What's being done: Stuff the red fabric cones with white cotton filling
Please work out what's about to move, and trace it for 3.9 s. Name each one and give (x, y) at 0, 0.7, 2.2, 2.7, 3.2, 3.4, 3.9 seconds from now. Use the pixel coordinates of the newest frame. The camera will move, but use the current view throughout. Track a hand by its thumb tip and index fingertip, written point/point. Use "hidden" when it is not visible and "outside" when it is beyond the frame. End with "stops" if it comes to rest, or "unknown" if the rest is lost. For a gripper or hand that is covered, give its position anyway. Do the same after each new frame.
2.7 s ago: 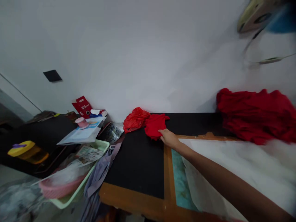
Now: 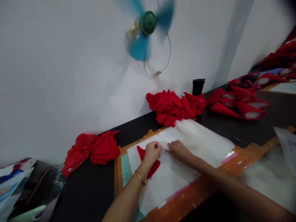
red fabric cone: (146, 159) (146, 159) (148, 161) (158, 146) (157, 146) (157, 147) (155, 151)
small white cotton tuft: (165, 147) (156, 155) hidden hidden hidden hidden hidden
left hand: (159, 148)/(159, 149) (157, 156)/(156, 157) (155, 162)/(158, 161) (161, 157)/(162, 154) (161, 156)/(161, 152) (161, 156)/(161, 153) (138, 144)/(142, 146)
right hand: (169, 149)/(168, 149) (159, 155)/(156, 157) (155, 165)/(153, 171) (159, 155)/(156, 157) (156, 154)/(154, 155) (156, 155)/(154, 156) (155, 153)/(149, 151)

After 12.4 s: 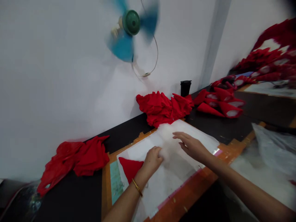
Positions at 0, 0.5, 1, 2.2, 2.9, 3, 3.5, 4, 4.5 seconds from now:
white cotton wad: (166, 142) (165, 153) (168, 156) (146, 148) (144, 151) (144, 151) (142, 151) (143, 153) (144, 151)
left hand: (161, 158)/(166, 154) (161, 161)/(167, 152) (161, 168)/(168, 153) (145, 153)/(146, 145) (134, 156)/(135, 148) (136, 157)/(136, 146) (137, 157)/(138, 145) (139, 157)/(140, 155) (140, 152)/(142, 150)
right hand: (181, 144)/(171, 138) (171, 150)/(171, 151) (166, 146)/(162, 148) (154, 150)/(147, 147) (158, 147)/(152, 144) (156, 147)/(151, 140) (151, 153)/(146, 149) (149, 154)/(145, 156) (148, 154)/(144, 155)

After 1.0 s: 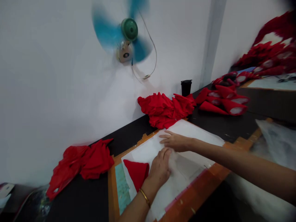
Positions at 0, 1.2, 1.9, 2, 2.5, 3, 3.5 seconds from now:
white cotton wad: (172, 157) (150, 149) (148, 152) (148, 152) (146, 152) (147, 155) (148, 153)
left hand: (166, 169)/(172, 154) (149, 154)/(150, 146) (138, 158)/(139, 150) (140, 158)/(140, 147) (141, 159)/(142, 146) (143, 158)/(145, 156) (144, 154)/(146, 151)
right hand: (170, 146)/(166, 149) (158, 151)/(151, 149) (161, 148)/(156, 145) (160, 148)/(154, 141) (155, 154)/(150, 151) (153, 155)/(149, 157) (152, 155)/(148, 156)

